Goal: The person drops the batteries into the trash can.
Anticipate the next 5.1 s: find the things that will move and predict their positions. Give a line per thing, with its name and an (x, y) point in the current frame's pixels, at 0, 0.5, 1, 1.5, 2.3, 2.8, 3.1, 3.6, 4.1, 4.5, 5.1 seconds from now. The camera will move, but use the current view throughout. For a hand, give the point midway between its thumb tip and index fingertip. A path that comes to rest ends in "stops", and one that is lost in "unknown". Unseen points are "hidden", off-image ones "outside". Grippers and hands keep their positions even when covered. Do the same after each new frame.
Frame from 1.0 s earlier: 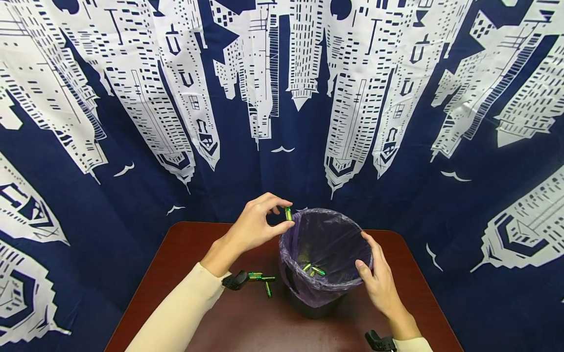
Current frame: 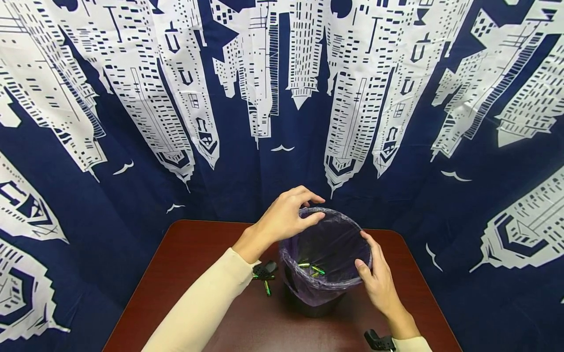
left hand: (329, 209) (324, 210) (316, 216) (305, 223) (284, 232) (277, 250) (276, 261) (275, 277) (273, 288) (275, 289) (275, 293)

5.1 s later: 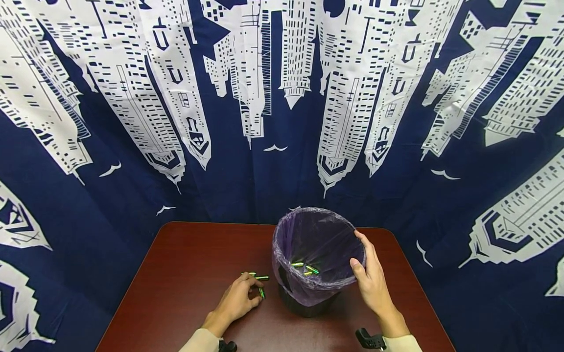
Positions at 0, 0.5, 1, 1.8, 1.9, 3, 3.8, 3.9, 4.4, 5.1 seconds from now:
green and yellow battery: (262, 292) (265, 294) (265, 294) (266, 295) (266, 294) (263, 278) (256, 253) (255, 248) (256, 236) (270, 221)
left hand: (269, 294) (275, 297) (275, 296) (275, 298) (275, 297) (273, 278) (265, 254) (264, 249) (265, 236) (279, 221)

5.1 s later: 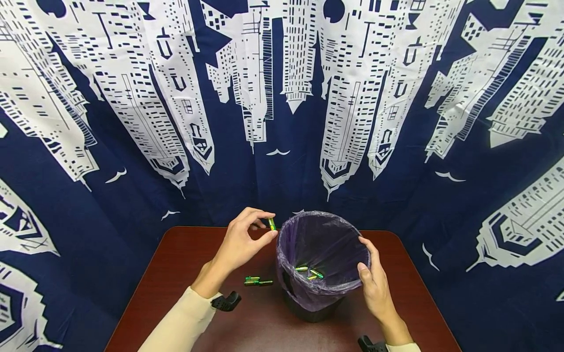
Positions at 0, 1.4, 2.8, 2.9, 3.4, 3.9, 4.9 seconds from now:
green and yellow battery: (272, 225) (310, 203) hidden hidden hidden hidden hidden
left hand: (282, 225) (319, 204) (328, 204) (327, 205) (321, 209) (310, 214) (294, 224)

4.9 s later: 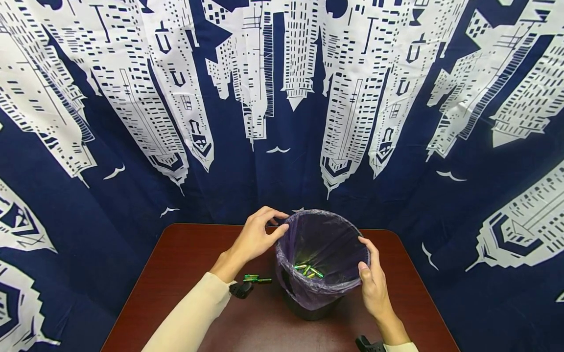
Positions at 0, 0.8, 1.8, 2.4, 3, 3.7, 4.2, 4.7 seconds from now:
left hand: (294, 223) (280, 233) (266, 263) (260, 277) (257, 283) (258, 286) (258, 290) (257, 291)

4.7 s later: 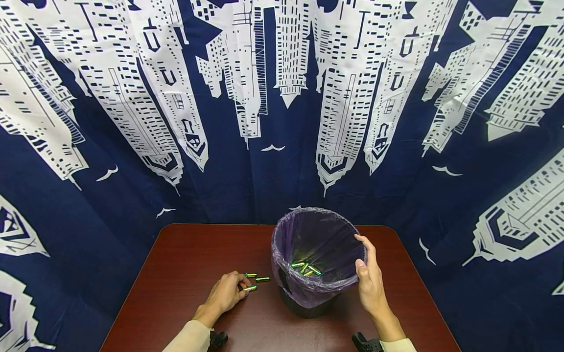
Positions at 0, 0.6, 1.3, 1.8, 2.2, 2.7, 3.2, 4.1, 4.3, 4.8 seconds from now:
green and yellow battery: (249, 288) (249, 288) (248, 280) (253, 273) (255, 265) (257, 257) (257, 250) (252, 231) (254, 229) (261, 226)
left hand: (254, 290) (254, 289) (253, 282) (261, 273) (263, 267) (263, 260) (264, 253) (259, 234) (260, 232) (268, 229)

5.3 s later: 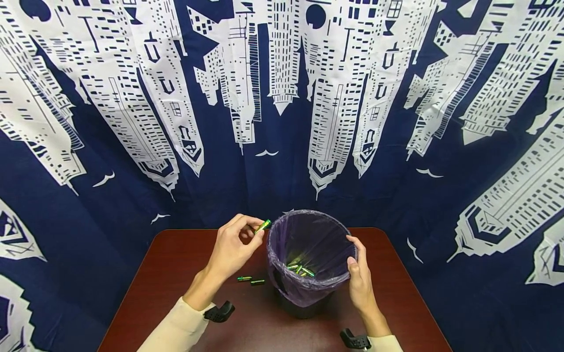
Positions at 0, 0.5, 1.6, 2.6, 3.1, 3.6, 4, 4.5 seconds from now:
green and yellow battery: (264, 226) (271, 217) (298, 204) hidden hidden hidden hidden hidden
left hand: (270, 229) (275, 220) (303, 205) (304, 209) (285, 217) (269, 221) (259, 232) (257, 255)

